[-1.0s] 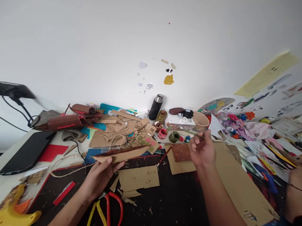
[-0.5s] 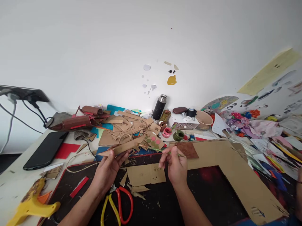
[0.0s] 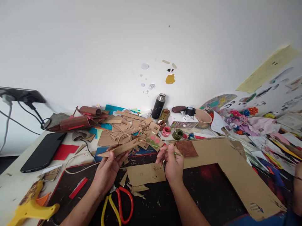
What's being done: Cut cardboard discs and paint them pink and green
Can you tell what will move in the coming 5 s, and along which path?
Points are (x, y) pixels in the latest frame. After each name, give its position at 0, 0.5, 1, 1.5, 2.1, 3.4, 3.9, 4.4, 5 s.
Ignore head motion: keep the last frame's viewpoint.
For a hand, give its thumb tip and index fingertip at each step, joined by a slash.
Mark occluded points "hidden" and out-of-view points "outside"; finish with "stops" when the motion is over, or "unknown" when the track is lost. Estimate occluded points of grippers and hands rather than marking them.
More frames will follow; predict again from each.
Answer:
thin green paintbrush: (159, 147) (155, 150) (154, 151) (162, 150) (164, 150) (171, 159) (159, 151) (159, 147) (163, 145)
right hand: (171, 144)/(161, 150) (167, 145)/(157, 153) (166, 147)/(157, 155) (174, 146)/(164, 152) (175, 147)/(166, 152) (188, 155)/(178, 162) (172, 145)/(162, 152) (173, 143)/(163, 149) (176, 141)/(167, 147)

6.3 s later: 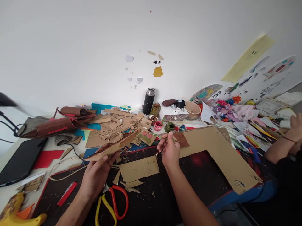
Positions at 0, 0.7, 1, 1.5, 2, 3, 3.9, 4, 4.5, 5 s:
thin green paintbrush: (157, 137) (158, 137) (157, 137) (157, 136) (159, 136) (146, 145) (148, 143) (150, 140) (147, 145) (151, 143)
left hand: (107, 153)/(107, 146) (107, 153)/(108, 145) (106, 153)/(107, 144) (106, 154)/(106, 146) (107, 154)/(107, 144) (113, 154)/(111, 143) (114, 155)/(113, 143) (113, 155)/(112, 144) (110, 154)/(109, 143) (109, 153)/(108, 143)
right hand: (171, 131)/(163, 137) (171, 132)/(164, 138) (169, 132)/(162, 139) (169, 130)/(162, 137) (172, 130)/(164, 137) (157, 138)/(149, 147) (161, 135)/(154, 143) (163, 134)/(155, 142) (160, 137)/(153, 145) (164, 135)/(156, 143)

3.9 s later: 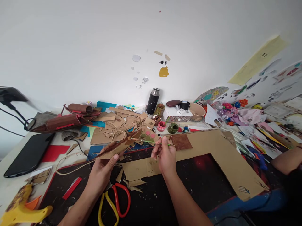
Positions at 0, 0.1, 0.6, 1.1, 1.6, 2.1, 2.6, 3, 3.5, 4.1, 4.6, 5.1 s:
thin green paintbrush: (152, 143) (154, 140) (151, 145) (155, 143) (147, 146) (149, 144) (152, 142) (148, 145) (151, 145) (148, 147) stops
right hand: (166, 136)/(158, 143) (167, 135)/(159, 142) (165, 137)/(156, 145) (168, 136)/(159, 143) (161, 139)/(152, 147) (163, 138)/(154, 145) (165, 136)/(157, 144) (162, 138)/(153, 147) stops

